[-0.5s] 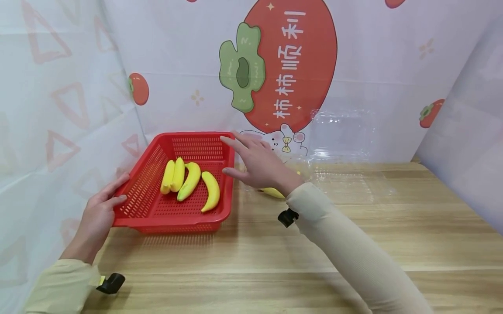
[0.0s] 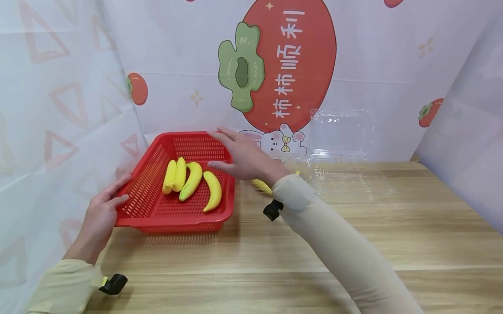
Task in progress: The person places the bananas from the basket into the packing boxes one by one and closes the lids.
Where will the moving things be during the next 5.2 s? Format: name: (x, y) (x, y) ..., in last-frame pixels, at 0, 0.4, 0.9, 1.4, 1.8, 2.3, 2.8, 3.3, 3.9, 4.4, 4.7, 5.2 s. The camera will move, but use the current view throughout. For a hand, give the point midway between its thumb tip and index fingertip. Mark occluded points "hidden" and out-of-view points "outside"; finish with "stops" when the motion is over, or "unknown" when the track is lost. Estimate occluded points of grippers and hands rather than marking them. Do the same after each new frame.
yellow banana: (215, 191) (215, 191) (215, 191) (215, 191) (215, 191) (206, 197) (211, 199) (213, 195) (196, 172) (197, 163) stops
right hand: (207, 150) (196, 149) (193, 169) (195, 174) (203, 186) (210, 199) (207, 198) (205, 194) (198, 175) (200, 164) (202, 163) (206, 162)

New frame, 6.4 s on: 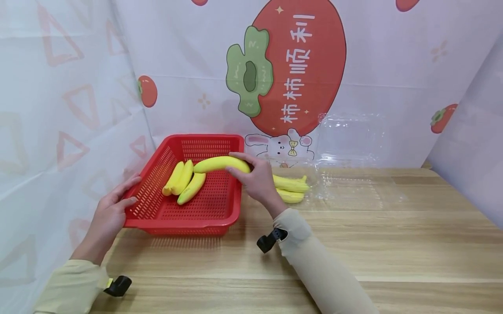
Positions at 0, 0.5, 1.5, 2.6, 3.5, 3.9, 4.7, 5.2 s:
yellow banana: (222, 162) (247, 151) (277, 144) (326, 145) (351, 152) (350, 159) (346, 172) (344, 177)
right hand: (227, 160) (251, 148) (285, 142) (336, 144) (361, 151) (360, 158) (353, 170) (351, 177)

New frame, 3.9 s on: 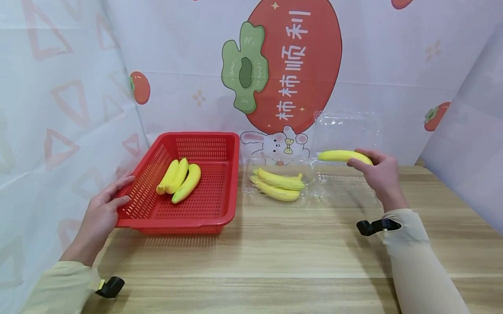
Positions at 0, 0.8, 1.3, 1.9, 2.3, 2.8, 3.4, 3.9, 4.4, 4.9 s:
yellow banana: (345, 155) (339, 168) (337, 174) (336, 181) stops
right hand: (355, 155) (348, 167) (347, 174) (347, 179) (347, 179) (348, 177) (350, 173) (352, 163) (350, 163) (347, 160)

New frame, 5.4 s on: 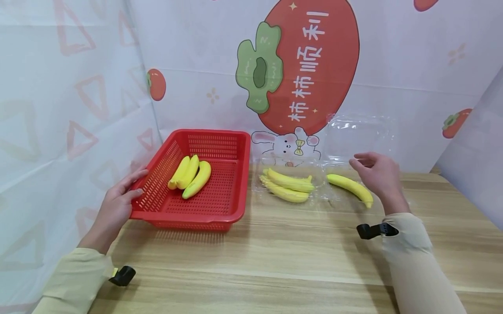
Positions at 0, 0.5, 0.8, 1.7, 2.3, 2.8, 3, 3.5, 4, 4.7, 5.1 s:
right hand: (354, 157) (345, 153) (341, 152) (319, 149) (303, 146) (286, 145) (278, 145) (261, 144) (247, 144) (223, 149) (212, 157)

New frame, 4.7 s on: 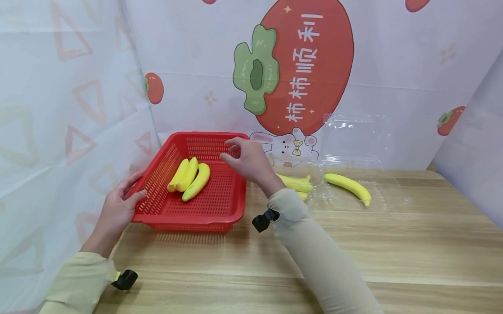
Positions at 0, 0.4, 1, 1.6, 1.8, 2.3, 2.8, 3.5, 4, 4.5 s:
right hand: (222, 150) (211, 159) (201, 168) (197, 172) (196, 174) (194, 179) (195, 193) (196, 203) (197, 203) (204, 206)

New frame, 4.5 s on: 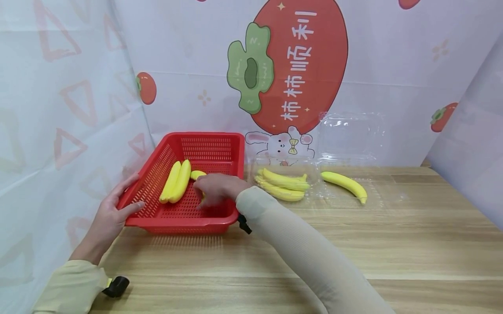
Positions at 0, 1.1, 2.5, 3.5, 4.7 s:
yellow banana with green tips: (201, 178) (202, 188) (195, 161) (206, 166) (210, 161)
right hand: (200, 208) (206, 199) (203, 159) (214, 165) (220, 159)

